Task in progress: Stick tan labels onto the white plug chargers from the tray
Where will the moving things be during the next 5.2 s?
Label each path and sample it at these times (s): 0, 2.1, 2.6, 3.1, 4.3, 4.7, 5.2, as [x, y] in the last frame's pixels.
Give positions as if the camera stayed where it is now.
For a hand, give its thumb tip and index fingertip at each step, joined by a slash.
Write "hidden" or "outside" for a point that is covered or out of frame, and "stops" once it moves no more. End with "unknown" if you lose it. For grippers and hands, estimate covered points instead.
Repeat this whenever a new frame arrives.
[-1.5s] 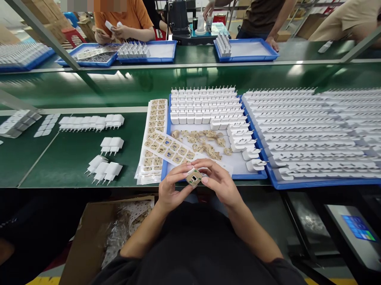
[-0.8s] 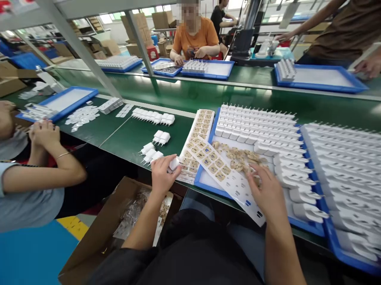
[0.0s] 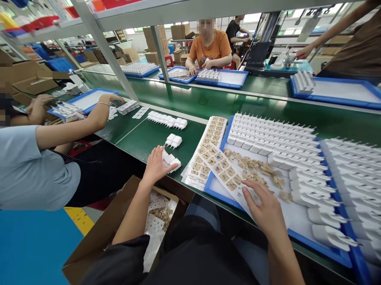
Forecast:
white plug charger: [175, 165] [148, 147] stops
sheet of tan labels: [231, 179] [231, 179] [231, 179] [230, 176] [229, 195] [229, 185] [229, 185]
group of three white chargers: [166, 158] [137, 142] stops
pair of white chargers: [174, 140] [139, 127] stops
tan label: hidden hidden hidden hidden [226, 194] [235, 208] [225, 210]
left hand: [176, 163]/[164, 146] [141, 120]/[136, 113] [125, 117]/[125, 113] unknown
right hand: [244, 189]/[241, 183] [125, 239]/[115, 228] unknown

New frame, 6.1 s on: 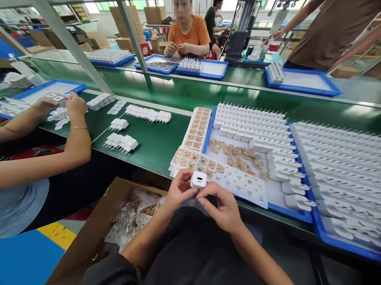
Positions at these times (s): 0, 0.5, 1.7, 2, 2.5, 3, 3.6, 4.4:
white plug charger: [199, 180] [195, 182] [191, 184] [193, 183] [195, 181] [198, 183] [201, 185] [138, 145]
tan label: [193, 202] [194, 206] [195, 183] [196, 185] [196, 183] [200, 189] [200, 188] [231, 161]
left hand: [198, 190]/[195, 173] [194, 191]/[194, 175] [192, 192]/[192, 175] [193, 192]/[193, 177] [193, 192]/[191, 178] [198, 192]/[196, 187] [198, 195]/[195, 183] [144, 146]/[140, 138]
right hand: [200, 199]/[199, 200] [201, 204]/[201, 206] [200, 180]/[200, 180] [199, 181]/[201, 182] [198, 184]/[201, 172] [201, 183]/[200, 180] [204, 183]/[202, 182] [233, 169]/[229, 166]

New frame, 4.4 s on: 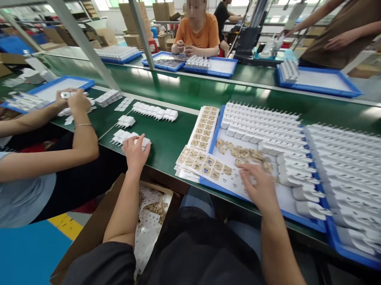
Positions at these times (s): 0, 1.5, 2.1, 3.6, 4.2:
sheet of tan labels: [225, 173] [232, 186] [232, 185] [241, 184] [244, 184]
tan label: hidden hidden [226, 184] [232, 176] [228, 182]
left hand: [151, 144]/[147, 137] [213, 185]/[215, 171] [214, 184]/[215, 172] [215, 171]/[213, 163] [235, 134]/[238, 128]
right hand: [242, 172]/[237, 168] [224, 182]/[220, 178] [229, 181]/[226, 182] [235, 174]/[232, 177] [236, 182]/[233, 185]

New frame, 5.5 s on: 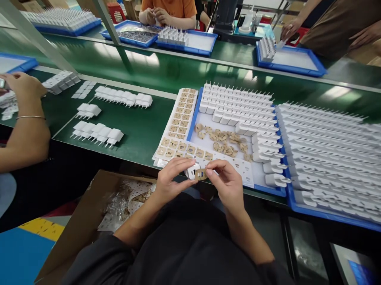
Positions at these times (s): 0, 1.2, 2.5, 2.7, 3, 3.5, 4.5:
white plug charger: [192, 172] [191, 173] [195, 174] [196, 175] [190, 174] [168, 160] [120, 138]
tan label: [201, 174] [193, 173] [195, 179] [195, 179] [191, 175] [199, 174] hidden
left hand: [197, 181]/[196, 163] [196, 180]/[196, 164] [197, 178]/[194, 172] [197, 178]/[195, 174] [195, 179]/[189, 169] [173, 164]/[168, 153] [187, 169]/[188, 155]
right hand: [208, 170]/[208, 170] [199, 170]/[200, 171] [197, 171]/[196, 169] [197, 171]/[196, 170] [197, 173]/[192, 167] [207, 167]/[206, 166] [201, 174]/[197, 172]

